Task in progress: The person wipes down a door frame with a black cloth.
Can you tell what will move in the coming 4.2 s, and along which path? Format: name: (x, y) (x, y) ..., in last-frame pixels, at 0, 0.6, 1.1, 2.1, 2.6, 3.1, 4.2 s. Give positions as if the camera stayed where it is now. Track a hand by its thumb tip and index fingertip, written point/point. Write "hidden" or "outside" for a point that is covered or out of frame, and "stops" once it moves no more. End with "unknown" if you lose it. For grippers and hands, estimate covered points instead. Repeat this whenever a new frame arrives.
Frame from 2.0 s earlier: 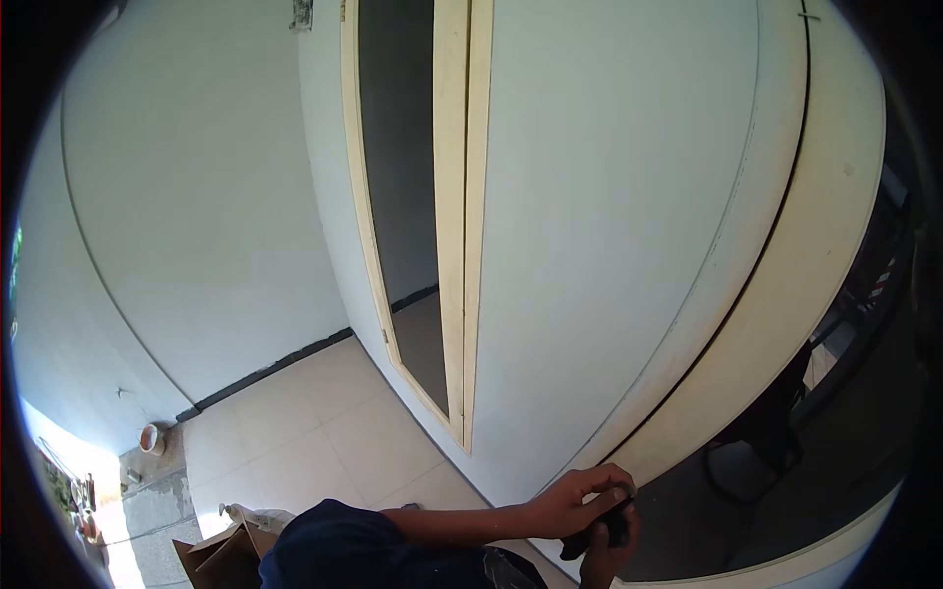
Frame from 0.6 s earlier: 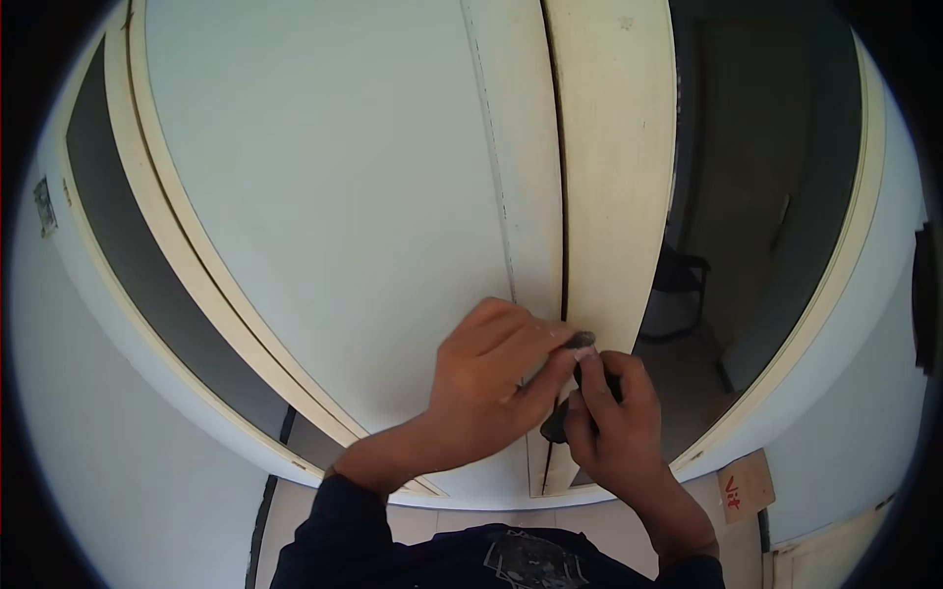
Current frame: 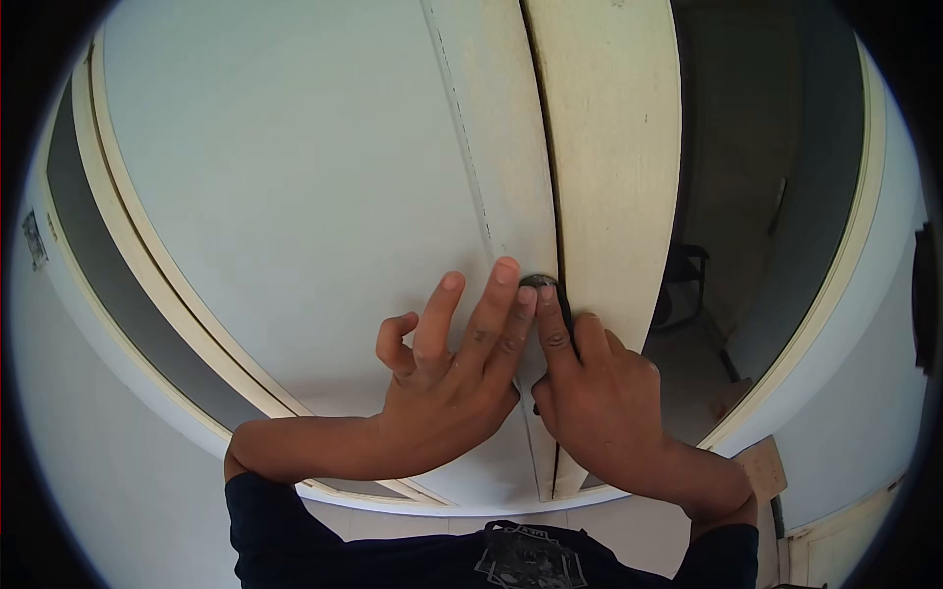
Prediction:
black cloth: (564, 312) (559, 232) (488, 403) (514, 331) (511, 344) (530, 346) (555, 369)
left hand: (487, 351)/(515, 302) (487, 297)/(518, 217) (437, 328)/(446, 264) (459, 225)/(456, 147) (460, 251)/(455, 184) (477, 243)/(471, 163) (508, 307)/(507, 243)
right hand: (554, 377)/(541, 290) (550, 311)/(544, 224) (487, 325)/(486, 247) (502, 231)/(495, 136) (497, 239)/(494, 158) (517, 240)/(512, 148) (540, 301)/(535, 221)

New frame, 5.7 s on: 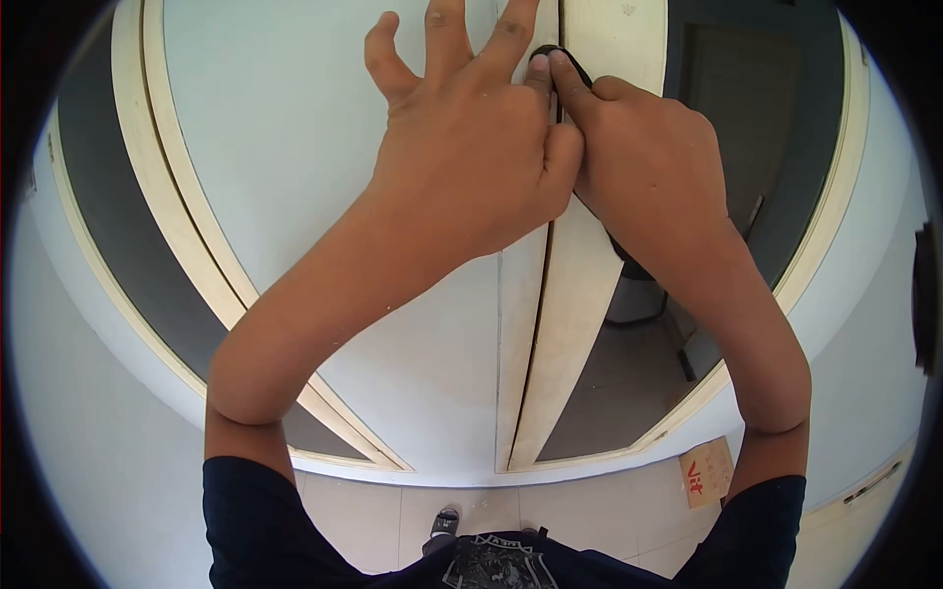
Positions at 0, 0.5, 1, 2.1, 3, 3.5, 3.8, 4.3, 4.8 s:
black cloth: (625, 256) (584, 190) (588, 217) (601, 231) (590, 211) (636, 225) (641, 264) (629, 270) (632, 196)
left hand: (534, 137)/(527, 76) (514, 73)/(480, 74) (473, 99)/(484, 40) (499, 289)/(539, 222) (516, 256)/(539, 204) (581, 293)/(576, 261) outside/(437, 511) (409, 483)/(406, 493) (388, 471)/(383, 481)
right hand: (589, 139)/(563, 69) (557, 79)/(536, 33) (547, 97)/(521, 33) (600, 280)/(583, 215) (596, 258)/(577, 208) (632, 264)/(625, 198) (666, 119)/(667, 37) (675, 141)/(670, 65) (667, 49)/outside

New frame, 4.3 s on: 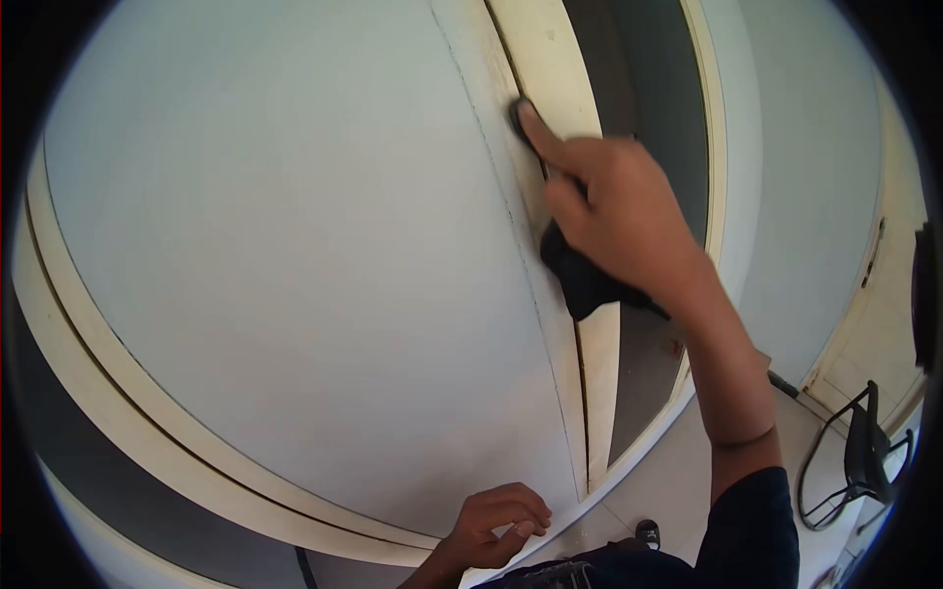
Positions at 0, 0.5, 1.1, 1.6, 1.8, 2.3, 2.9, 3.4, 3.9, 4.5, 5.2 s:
black cloth: (579, 274) (553, 230) (549, 314) (536, 270) (546, 356) (526, 219) (622, 162) (540, 156) (504, 153) (579, 393) (541, 404)
left hand: (533, 520)/(535, 532) (509, 527)/(510, 540) (510, 533)/(515, 546) (530, 520)/(539, 527) (538, 510)/(548, 521) (609, 445)/(622, 452) (642, 413)/(645, 406) (658, 412)/(663, 409) (616, 461)/(626, 457) (588, 524)/(600, 525) (553, 539)/(565, 539)
right hand: (558, 178)/(528, 127) (524, 122)/(492, 70) (528, 225)/(500, 165) (500, 170)/(469, 109) (539, 289)/(507, 229) (549, 262)/(507, 210) (507, 179)/(466, 144) (436, 52)/(399, 19) (438, 42)/(406, 4) (576, 342)/(557, 295) (544, 352)/(522, 304)

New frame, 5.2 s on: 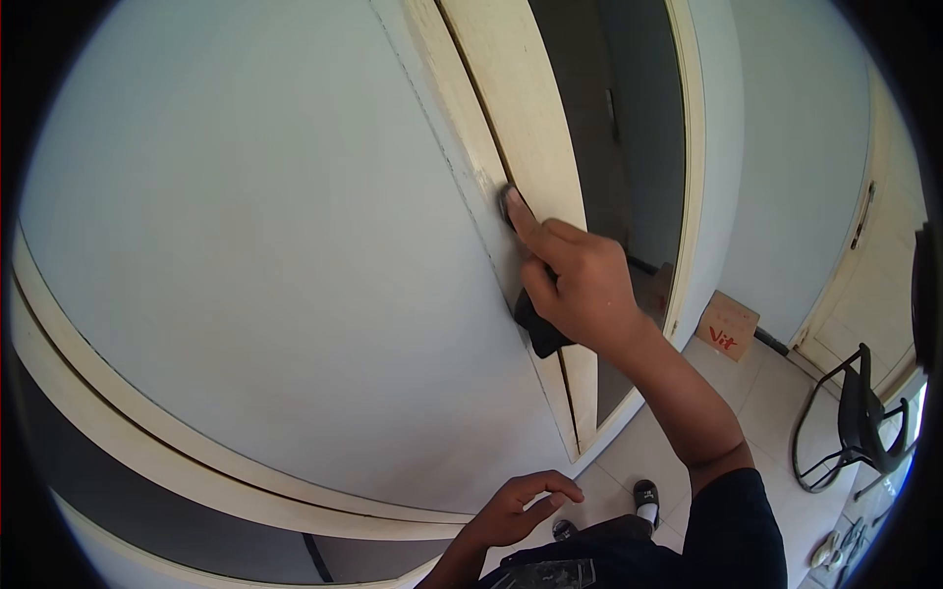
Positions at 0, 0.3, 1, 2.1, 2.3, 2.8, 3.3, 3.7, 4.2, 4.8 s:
black cloth: (539, 321) (546, 360) (579, 343) (535, 208) (517, 240) (505, 254) (515, 288) (520, 297) (535, 285) (528, 268)
left hand: (561, 495)/(575, 495) (563, 481)/(582, 479) (633, 418)/(645, 411) (585, 403)/(600, 401) (571, 415)/(587, 418) (565, 430)/(579, 432) (561, 416)/(574, 420) (570, 417)/(585, 419) (587, 408)/(600, 410) (590, 403)/(601, 401)
right hand: (538, 259)/(509, 199) (552, 309)/(524, 256) (560, 300)/(522, 255) (512, 160)/(496, 139) (503, 189)/(489, 175) (506, 210)/(487, 197) (523, 251)/(509, 242) (525, 262)/(508, 250) (538, 253)/(520, 237) (530, 237)/(512, 219)

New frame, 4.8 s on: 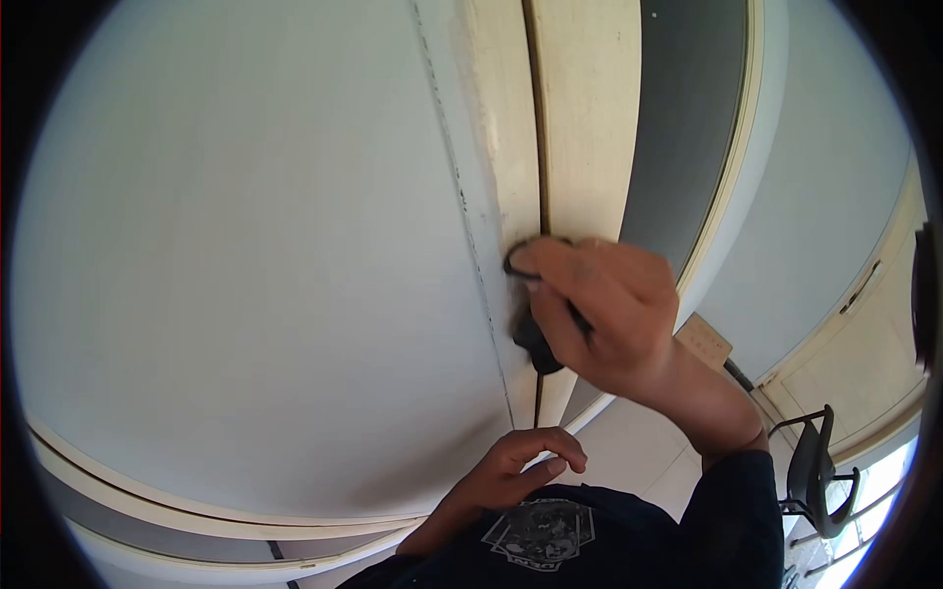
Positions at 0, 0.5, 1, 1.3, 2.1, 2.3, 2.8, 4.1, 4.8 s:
black cloth: (535, 331) (535, 334) (535, 313) (536, 329) (548, 349) (533, 311) (550, 331) (542, 342) (540, 327)
left hand: (566, 463)/(578, 463) (560, 451)/(574, 452) (568, 461)/(584, 463) (553, 455)/(569, 455) (569, 456)/(583, 456) (564, 450)/(578, 451) (573, 445)/(587, 446) (560, 449)/(574, 453) (563, 448)/(575, 450)
right hand: (544, 281)/(529, 260) (545, 284)/(525, 270) (543, 252)/(528, 230) (543, 267)/(525, 249) (549, 285)/(533, 268) (537, 253)/(522, 237) (546, 289)/(532, 269) (539, 293)/(523, 280) (538, 281)/(524, 269)

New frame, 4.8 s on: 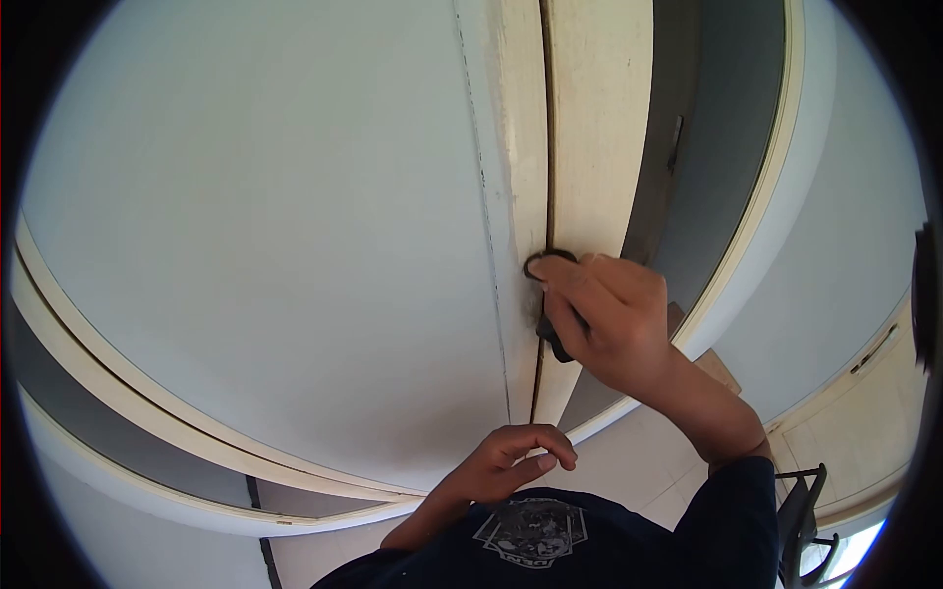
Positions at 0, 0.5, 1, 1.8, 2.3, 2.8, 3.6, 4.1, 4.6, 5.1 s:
black cloth: (553, 333) (558, 357) (555, 344) (550, 374) (552, 330) (541, 333) (550, 365) (539, 370) (548, 380) (565, 418)
left hand: (555, 458)/(567, 462) (559, 468)/(572, 470) (550, 474)/(564, 475) (555, 485)/(570, 488) (543, 491)/(557, 493) (528, 499)/(544, 501) (532, 509)/(551, 512) (537, 505)/(555, 506) (534, 504)/(552, 505) (542, 503)/(559, 501)
right hand: (559, 288)/(546, 272) (557, 310)/(546, 293) (553, 286)/(545, 271) (550, 330)/(539, 315) (550, 278)/(539, 260) (546, 267)/(534, 251) (553, 301)/(542, 281) (539, 316)/(527, 304) (551, 328)/(532, 312) (556, 366)/(547, 352)

